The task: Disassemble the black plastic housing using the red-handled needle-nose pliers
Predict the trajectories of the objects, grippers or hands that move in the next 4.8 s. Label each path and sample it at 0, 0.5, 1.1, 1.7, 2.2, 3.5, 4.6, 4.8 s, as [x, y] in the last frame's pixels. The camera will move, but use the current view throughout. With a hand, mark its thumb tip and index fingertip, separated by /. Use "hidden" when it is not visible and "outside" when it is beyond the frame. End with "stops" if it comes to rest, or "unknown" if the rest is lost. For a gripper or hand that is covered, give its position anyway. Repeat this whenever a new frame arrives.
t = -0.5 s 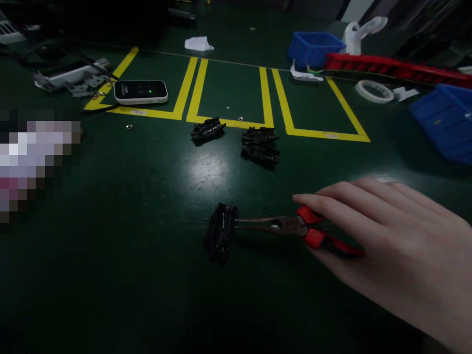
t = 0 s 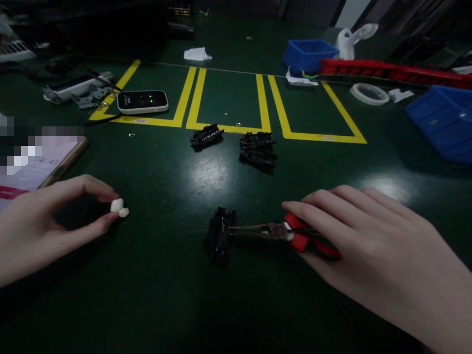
red-handled needle-nose pliers: [286, 232] [293, 227] [305, 243] [306, 246] [300, 246] [297, 246] [293, 236] [294, 233]
black plastic housing: [221, 235] [221, 235] [218, 253] [220, 251] [221, 249] [217, 249] [219, 231] [221, 229]
right hand: [307, 227]/[287, 209] [310, 224]/[290, 204] [295, 254]/[293, 218] [300, 252]/[293, 216] [306, 248]/[291, 220] [301, 250]/[288, 224] [298, 232]/[293, 209] [287, 236]/[288, 208]

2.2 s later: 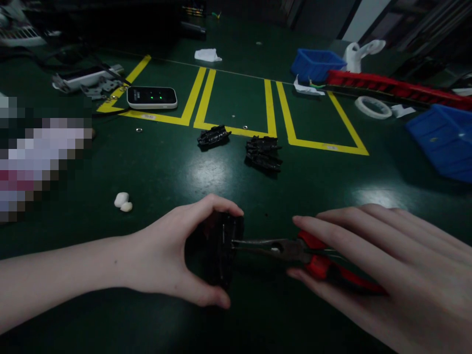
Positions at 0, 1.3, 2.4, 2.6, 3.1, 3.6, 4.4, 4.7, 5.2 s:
red-handled needle-nose pliers: [304, 252] [300, 252] [298, 242] [298, 239] [294, 240] [299, 237] [300, 238] [296, 240] [294, 236]
black plastic housing: [226, 250] [222, 250] [225, 233] [227, 230] [225, 228] [224, 229] [222, 228] [221, 228] [224, 225]
left hand: [229, 296]/[241, 218] [225, 293]/[241, 225] [233, 274]/[240, 201] [233, 270]/[237, 199] [231, 268]/[234, 190] [232, 272]/[237, 182] [231, 269]/[236, 184] [227, 266]/[232, 186] [230, 262]/[233, 184]
right hand: [309, 255]/[296, 226] [304, 256]/[293, 230] [302, 238]/[300, 215] [290, 242]/[294, 214] [292, 239]/[297, 214] [297, 237]/[298, 212] [304, 235]/[299, 213] [293, 240]/[297, 213] [287, 241]/[294, 213]

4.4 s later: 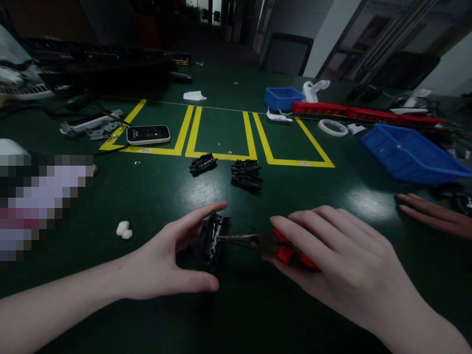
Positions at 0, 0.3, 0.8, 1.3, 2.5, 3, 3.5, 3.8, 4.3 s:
red-handled needle-nose pliers: [276, 245] [275, 247] [274, 244] [275, 245] [272, 250] [279, 249] [283, 242] [286, 239] [308, 193]
black plastic housing: [212, 243] [212, 244] [214, 241] [212, 241] [217, 247] [215, 245] [210, 256] [210, 254] [205, 240]
left hand: [222, 278]/[223, 204] [219, 277]/[220, 205] [222, 273]/[221, 204] [220, 274]/[222, 204] [226, 283]/[228, 212] [222, 295]/[228, 210] [203, 297]/[234, 223] [198, 284]/[239, 235] [217, 273]/[232, 221]
right hand: [279, 242]/[273, 223] [274, 248]/[271, 224] [270, 250]/[270, 224] [276, 244]/[272, 224] [266, 256]/[266, 229] [273, 252]/[270, 225] [279, 249]/[274, 219] [283, 245]/[278, 216] [292, 206]/[293, 186]

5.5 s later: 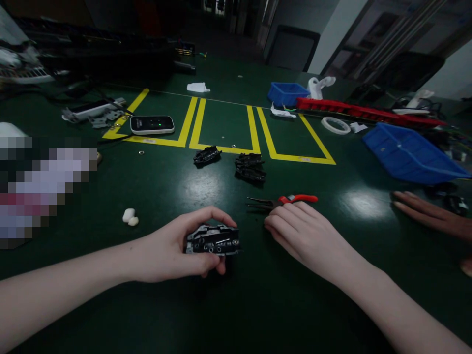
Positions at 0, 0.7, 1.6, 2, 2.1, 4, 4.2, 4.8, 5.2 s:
red-handled needle-nose pliers: [280, 205] [286, 208] [316, 199] [311, 204] [311, 203] hidden [306, 212] [306, 211] [298, 205]
left hand: [227, 261]/[233, 230] [228, 260]/[228, 219] [225, 261]/[237, 236] [227, 263]/[237, 238] [226, 264]/[238, 239] [227, 269]/[239, 242] [226, 267]/[237, 241] [228, 269]/[239, 242] [228, 271]/[240, 243]
right hand: [271, 224]/[264, 226] [298, 228]/[294, 191] [337, 211]/[453, 120] [320, 211]/[358, 126] [320, 209]/[336, 136] unknown

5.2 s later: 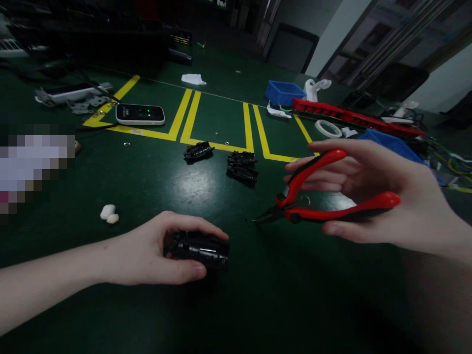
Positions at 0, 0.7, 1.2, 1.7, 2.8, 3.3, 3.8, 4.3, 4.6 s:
red-handled needle-nose pliers: [288, 207] [297, 195] [286, 188] [288, 183] [295, 194] [299, 200] [304, 207] [280, 200] [271, 202]
black plastic housing: [198, 250] [199, 250] [198, 250] [199, 250] [199, 244] [205, 247] [202, 232] stops
tiny metal spring: [254, 220] [256, 204] [256, 204] [256, 204] [253, 203] [243, 211] [234, 218] [221, 215] hidden
left hand: [212, 274]/[227, 243] [213, 272]/[227, 242] [214, 273]/[228, 243] [215, 274]/[228, 243] [218, 265]/[227, 227] [224, 276]/[233, 241] [216, 253]/[226, 219] [213, 250]/[224, 219] [213, 249]/[224, 217]
right hand: [314, 229]/[313, 145] [323, 210]/[338, 138] [308, 197]/[313, 128] [307, 187]/[314, 123] [321, 206]/[349, 138] unknown

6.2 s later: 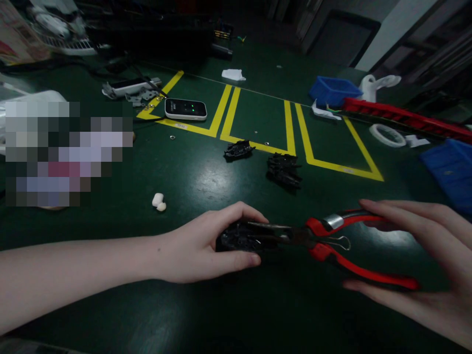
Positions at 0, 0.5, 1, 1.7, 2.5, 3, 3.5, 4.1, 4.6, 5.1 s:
red-handled needle-nose pliers: [313, 239] [310, 236] [311, 241] [297, 248] [301, 250] [298, 251] [300, 253] [300, 253] [294, 250] [299, 245]
black plastic housing: [244, 239] [246, 243] [245, 240] [246, 245] [248, 248] [248, 246] [247, 248] [249, 247] [250, 242] [246, 239]
left hand: [264, 263]/[268, 229] [263, 267]/[270, 233] [266, 266]/[274, 226] [267, 278]/[277, 230] [270, 282]/[278, 242] [268, 274]/[278, 241] [270, 281]/[274, 244] [271, 282]/[273, 245] [270, 271]/[272, 234] [263, 266]/[280, 215]
right hand: [347, 275]/[360, 205] [317, 248]/[314, 219] [304, 259]/[307, 227] [292, 268]/[292, 235] [295, 272]/[296, 239] [292, 269]/[292, 240] [295, 268]/[296, 235] [293, 269]/[294, 237] [284, 269]/[286, 248] [290, 261]/[294, 235]

